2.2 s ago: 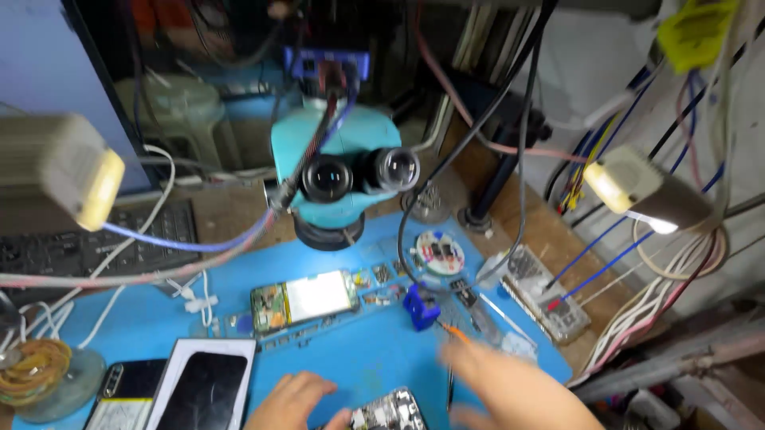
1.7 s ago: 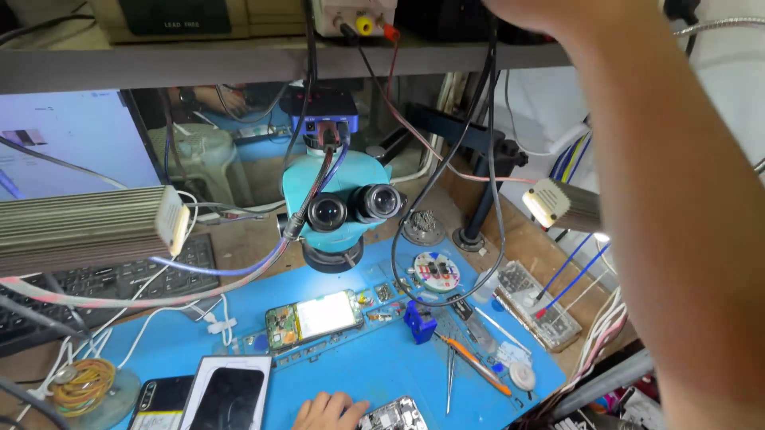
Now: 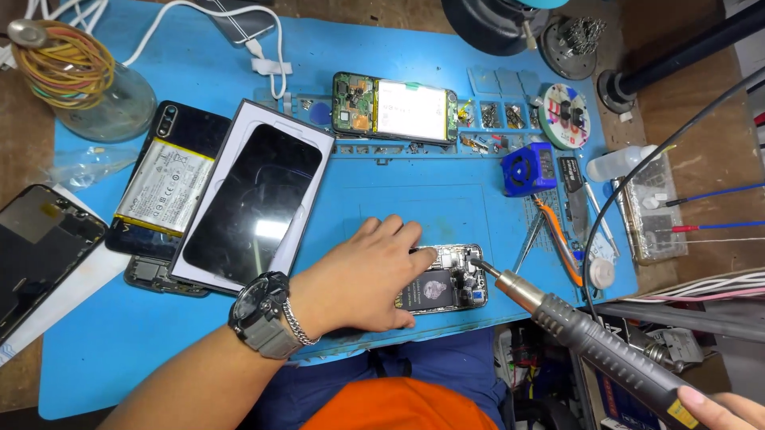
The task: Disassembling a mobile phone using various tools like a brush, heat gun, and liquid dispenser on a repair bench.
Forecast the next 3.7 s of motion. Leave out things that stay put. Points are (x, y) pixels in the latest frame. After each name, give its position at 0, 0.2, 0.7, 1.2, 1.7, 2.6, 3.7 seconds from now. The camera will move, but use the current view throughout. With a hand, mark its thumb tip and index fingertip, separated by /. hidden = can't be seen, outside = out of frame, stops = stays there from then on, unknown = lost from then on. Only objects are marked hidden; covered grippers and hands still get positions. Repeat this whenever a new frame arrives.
hot air gun: (604, 349) (586, 341) (569, 344) (553, 342) (573, 341) (588, 347) (571, 338)
left hand: (410, 330)/(424, 262) (412, 326)/(434, 267) (411, 326)/(431, 253) (410, 327)/(432, 251) stops
right hand: outside/(679, 384) outside/(659, 372) outside/(643, 370) outside/(624, 365) outside/(644, 365) outside/(664, 376) outside/(648, 370)

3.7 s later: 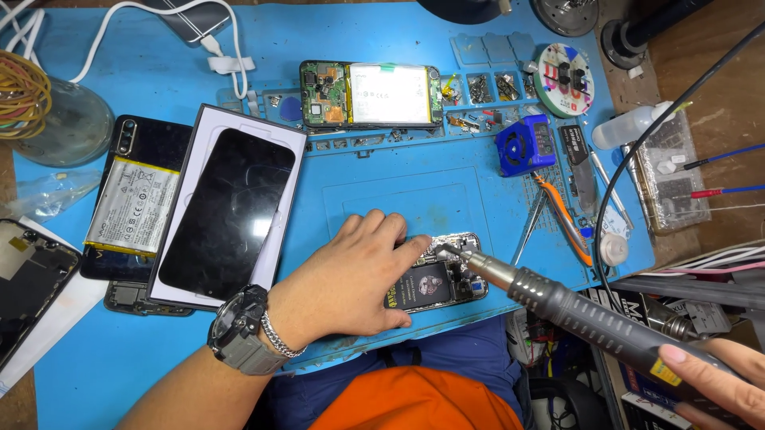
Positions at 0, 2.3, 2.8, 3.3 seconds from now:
opened phone with black battery: (426, 276) (452, 235) (432, 278) (431, 280)
left hand: (407, 326)/(427, 244) (429, 229)/(424, 228) (419, 326)/(439, 242) (421, 325)/(422, 241)

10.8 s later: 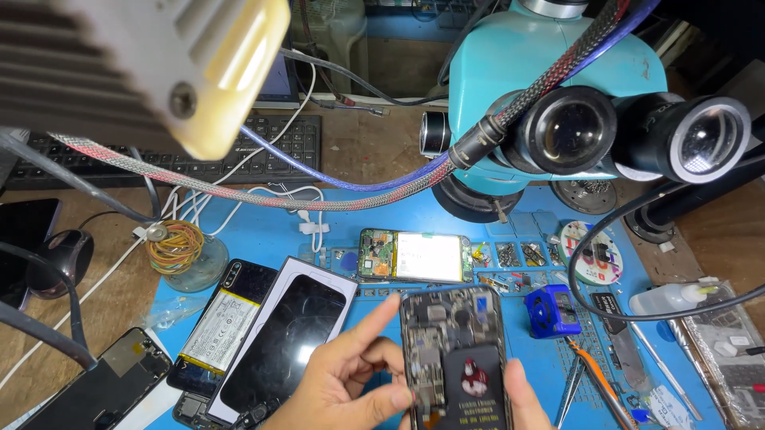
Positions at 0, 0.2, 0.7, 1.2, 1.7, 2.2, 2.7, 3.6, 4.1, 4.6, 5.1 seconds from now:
opened phone with black battery: (458, 380) (440, 358) (442, 376) (446, 381) (449, 386) (452, 386) (452, 387) (450, 388) stops
left hand: (409, 394)/(393, 297) (397, 358)/(383, 280) (409, 388)/(407, 299) (417, 397)/(427, 337) (420, 405)/(432, 340) (424, 411)/(434, 348) (424, 412)/(434, 348) (423, 408)/(434, 348) (423, 407)/(434, 348) (422, 407)/(433, 349) (410, 388)/(429, 348)
right hand: (513, 355)/(422, 344) (478, 330)/(430, 344) (468, 333)/(441, 329) (464, 355)/(445, 338) (469, 365)/(446, 342) (467, 372)/(450, 346) (467, 377)/(451, 353) (476, 375)/(451, 346) (467, 371)/(455, 351) (464, 369)/(451, 351) (462, 367)/(449, 348)

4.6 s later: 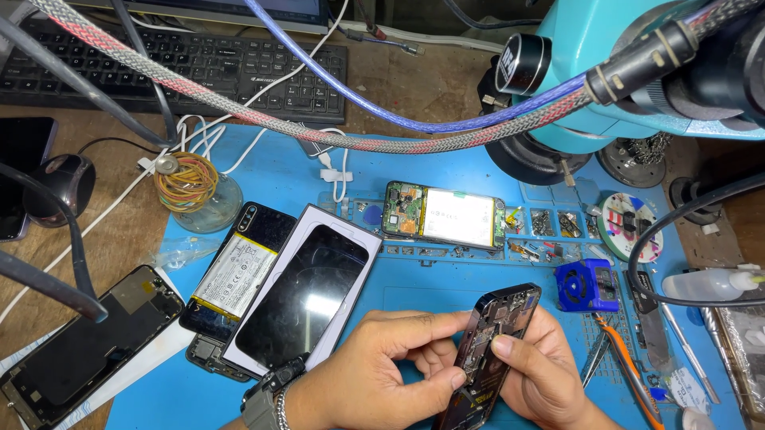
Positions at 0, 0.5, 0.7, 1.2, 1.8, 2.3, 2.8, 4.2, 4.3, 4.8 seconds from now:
opened phone with black battery: (488, 361) (483, 360) (483, 358) (480, 340) (453, 340) (457, 335) (472, 338) stops
left hand: (460, 376)/(478, 318) (448, 355)/(472, 315) (447, 353)/(471, 308) (454, 337)/(463, 307) (427, 299)/(429, 317) (427, 299)/(439, 296) (436, 323)/(444, 310) (431, 315)/(437, 305) stops
right hand: (499, 339)/(485, 319) (495, 335)/(482, 314) (496, 331)/(479, 308) (497, 316)/(489, 290) (520, 309)/(473, 307) (517, 314)/(474, 302) (527, 306)/(485, 295) (527, 306)/(484, 297) (530, 308)/(487, 308) (544, 309)/(489, 310)

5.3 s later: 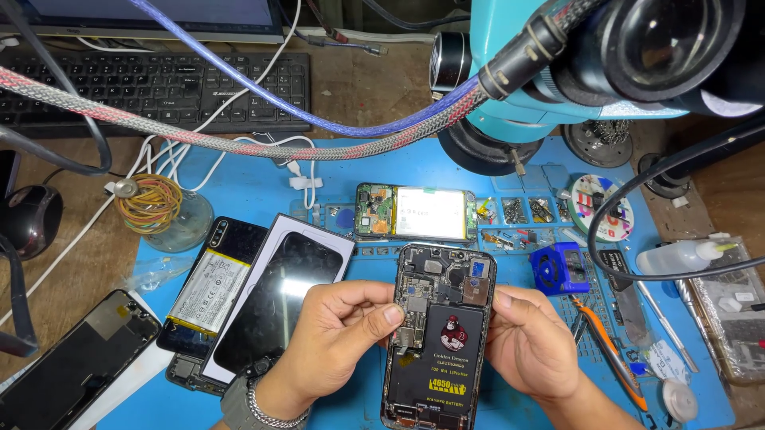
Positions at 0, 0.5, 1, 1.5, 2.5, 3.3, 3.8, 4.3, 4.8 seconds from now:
opened phone with black battery: (439, 337) (434, 334) (436, 335) (439, 336) (423, 333) (431, 340) (428, 339) (433, 342) (427, 336)
left hand: (398, 312)/(409, 304) (395, 306)/(404, 300) (396, 309)/(407, 302) (397, 318)/(406, 309) (391, 318)/(392, 298) (406, 335)/(407, 315) (402, 329)/(406, 309) (408, 337)/(410, 318) (397, 322)/(399, 308)
right hand: (497, 295)/(453, 305) (493, 298)/(453, 301) (494, 295)/(453, 298) (497, 294)/(452, 300) (464, 312)/(462, 322) (469, 316)/(471, 324) (464, 313)/(468, 323) (464, 319)/(468, 326) (476, 318)/(471, 328)

